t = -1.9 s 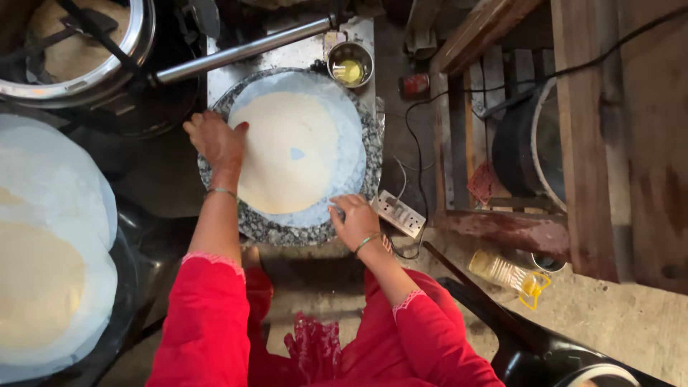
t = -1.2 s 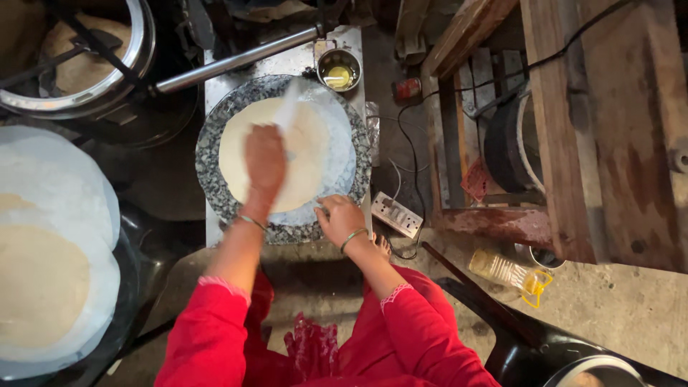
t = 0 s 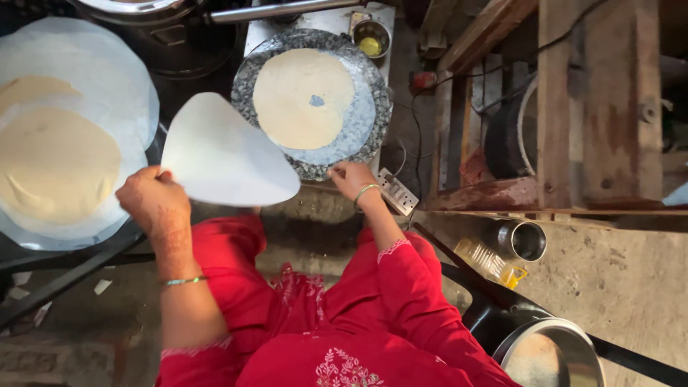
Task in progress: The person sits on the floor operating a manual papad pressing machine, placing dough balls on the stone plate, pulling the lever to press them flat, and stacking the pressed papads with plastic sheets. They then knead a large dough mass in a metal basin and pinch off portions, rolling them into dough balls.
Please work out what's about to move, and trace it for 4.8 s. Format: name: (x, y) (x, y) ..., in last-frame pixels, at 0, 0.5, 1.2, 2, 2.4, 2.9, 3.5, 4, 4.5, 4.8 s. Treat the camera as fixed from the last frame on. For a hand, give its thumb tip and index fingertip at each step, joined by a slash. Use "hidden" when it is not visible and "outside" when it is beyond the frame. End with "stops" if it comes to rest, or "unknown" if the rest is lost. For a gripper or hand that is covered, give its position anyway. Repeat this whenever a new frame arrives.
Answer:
round translucent plastic sheet: (224, 154) (227, 140) (300, 117) (330, 104) stops
round translucent plastic sheet: (320, 108) (320, 100) (101, 62) (66, 161) (66, 161) (66, 161) (51, 152) (43, 158) (31, 165) (15, 163)
flat papad with a small hole: (303, 99) (304, 93) (94, 55) (64, 161) (64, 161) (64, 161) (58, 152) (51, 156) (41, 161) (23, 162)
round translucent plastic sheet: (77, 81) (77, 81) (77, 81) (77, 81) (77, 81) (77, 77) (61, 69) (87, 73) (97, 75) (101, 78)
round translucent plastic sheet: hidden hidden hidden hidden hidden (77, 77) (63, 70) (91, 75) (101, 78) (104, 80)
left hand: (166, 174)/(163, 168) (175, 161)/(171, 163) (252, 138)/(255, 135) (298, 132)/(287, 131) (280, 121)/(263, 130) (194, 113)/(206, 114) (163, 139)/(172, 135) (133, 155)/(141, 149) (104, 158)/(108, 144) (64, 165)/(70, 149)
right hand: (329, 173)/(333, 172) (311, 156)/(316, 127) (157, 91)/(141, 80) (353, 159)/(354, 152) (323, 150)/(322, 145) (123, 73)/(137, 72) (106, 60)/(107, 56) (125, 62)/(124, 51) (128, 64)/(133, 64) (121, 65)/(124, 63)

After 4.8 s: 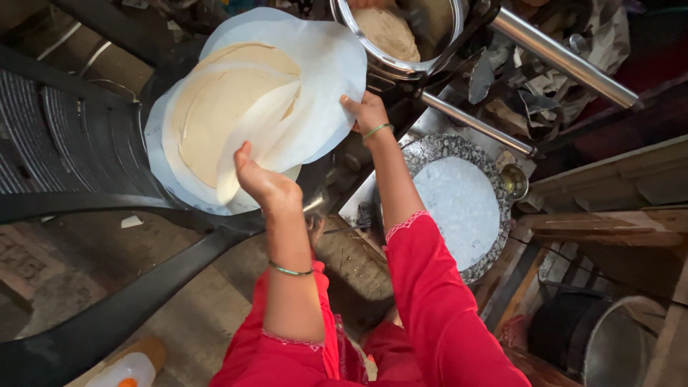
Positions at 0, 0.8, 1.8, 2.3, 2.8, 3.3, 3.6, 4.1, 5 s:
round translucent plastic sheet: (310, 86) (312, 82) outside outside outside outside outside outside (502, 351)
round translucent plastic sheet: (313, 90) (314, 86) outside outside outside outside outside outside outside
left hand: (244, 144)/(251, 129) (246, 149)/(247, 141) outside outside outside outside outside outside unknown
right hand: (338, 92)/(337, 89) (351, 108)/(353, 91) outside outside outside outside outside outside outside

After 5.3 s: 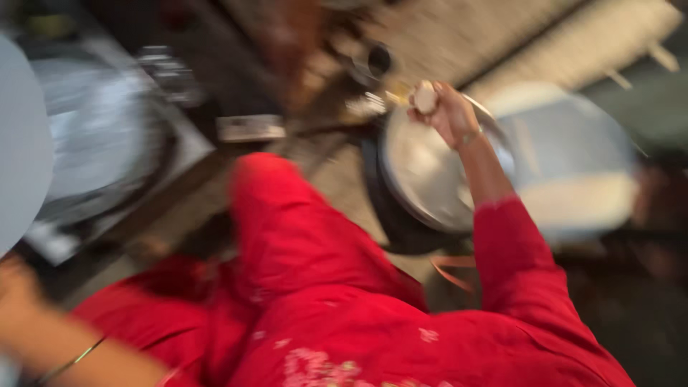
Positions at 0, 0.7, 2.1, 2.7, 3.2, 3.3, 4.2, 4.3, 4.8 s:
round translucent plastic sheet: (16, 140) outside outside outside outside outside outside outside outside
piece of papad dough: (425, 98) hidden (78, 183) (78, 183) (78, 183) (78, 183) (37, 134) (34, 131) (8, 101)
left hand: outside (9, 221)/(5, 212) (15, 230)/(11, 221) outside outside outside outside outside outside
right hand: (433, 87)/(415, 87) (121, 196)/(93, 161) outside outside/(4, 38) (12, 135)/(6, 127) (28, 171)/(7, 161) (50, 222)/(8, 191) (66, 210)/(30, 180) (11, 128)/outside

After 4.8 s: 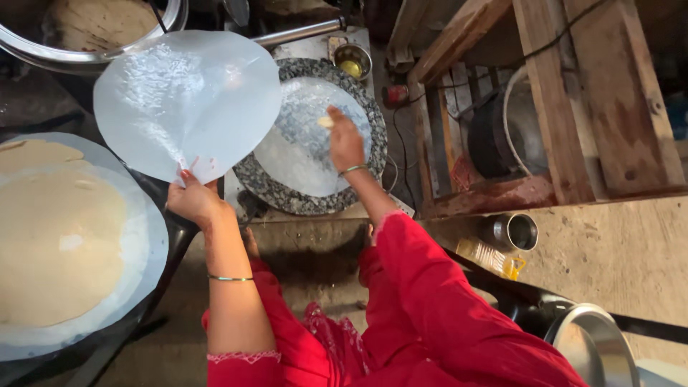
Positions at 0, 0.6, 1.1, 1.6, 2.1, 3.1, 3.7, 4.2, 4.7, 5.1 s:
round translucent plastic sheet: (187, 104) (205, 104) (217, 105) (219, 85) (314, 113) (304, 129) stops
piece of papad dough: (326, 121) (313, 122) (315, 131) (309, 119) (308, 123) (305, 133) stops
steel press lever with roller: (296, 33) (296, 33) (296, 33) (296, 33) (296, 33) (296, 33) (296, 33) (456, 104) hidden (349, 174)
dark wooden stick: (452, 257) (452, 257) (452, 257) (452, 257) (452, 257) (452, 257) hidden hidden hidden (465, 264)
left hand: (183, 167)/(189, 159) (198, 165)/(200, 157) (206, 162)/(208, 154) (205, 150)/(199, 139) (291, 168)/(308, 145) (348, 151)/(321, 108) (308, 15)/outside unknown
right hand: (309, 135)/(313, 109) (286, 105)/(307, 94) (303, 148)/(310, 132) (292, 122)/(301, 91) (345, 121)/(340, 114) (384, 157)/(371, 158) (377, 152)/(365, 158) (378, 153)/(366, 159) (417, 144)/(405, 145) (473, 237)/(473, 236)

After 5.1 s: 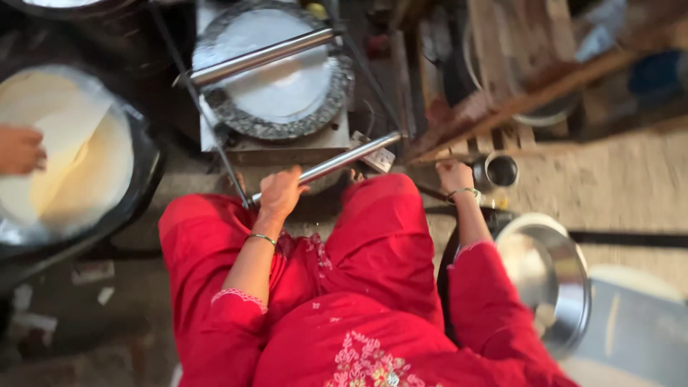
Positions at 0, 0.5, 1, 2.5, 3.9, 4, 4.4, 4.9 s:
dark wooden stick: (435, 193) (434, 192) (403, 186) (400, 185) (429, 199) (436, 198) (435, 185) (430, 185)
left hand: (307, 184)/(298, 176) (292, 198)/(284, 192) (291, 199)/(282, 190) (300, 187)/(285, 188) (298, 188)/(283, 190) (299, 188)/(282, 189) (301, 185)/(286, 186) (305, 183)/(290, 185)
right hand: (435, 163)/(437, 163) (447, 200)/(449, 198) (410, 204)/(407, 200) (404, 208)/(408, 198) (442, 221)/(441, 219) (450, 212)/(448, 213) (458, 185)/(457, 182) (449, 183)/(453, 184)

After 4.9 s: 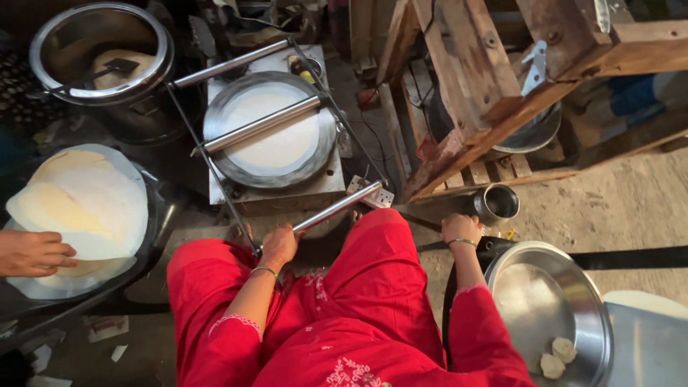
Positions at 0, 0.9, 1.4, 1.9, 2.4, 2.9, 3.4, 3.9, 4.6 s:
round translucent plastic sheet: hidden hidden hidden hidden (268, 126) (268, 126) (274, 117) (307, 46) (265, 75)
round translucent plastic sheet: (269, 127) (269, 127) (269, 127) (265, 129) (216, 154) (208, 182) (209, 158) (254, 135) (261, 139)
piece of papad dough: (271, 131) (271, 131) (271, 131) (271, 131) (271, 131) (271, 131) (278, 119) (315, 52) (276, 83)
steel press lever with roller: (262, 124) (167, 4) (201, 36) (228, 64) stops
left hand: (306, 230)/(292, 233) (156, 97)/(121, 94) unknown
right hand: (445, 220)/(451, 220) (295, 155)/(299, 147) (302, 139)/(327, 129) (301, 141)/(302, 141) (243, 188)/(247, 178) (311, 143)/(313, 137) (272, 150)/(272, 138) (333, 31)/(336, 32) (286, 27)/(284, 24)

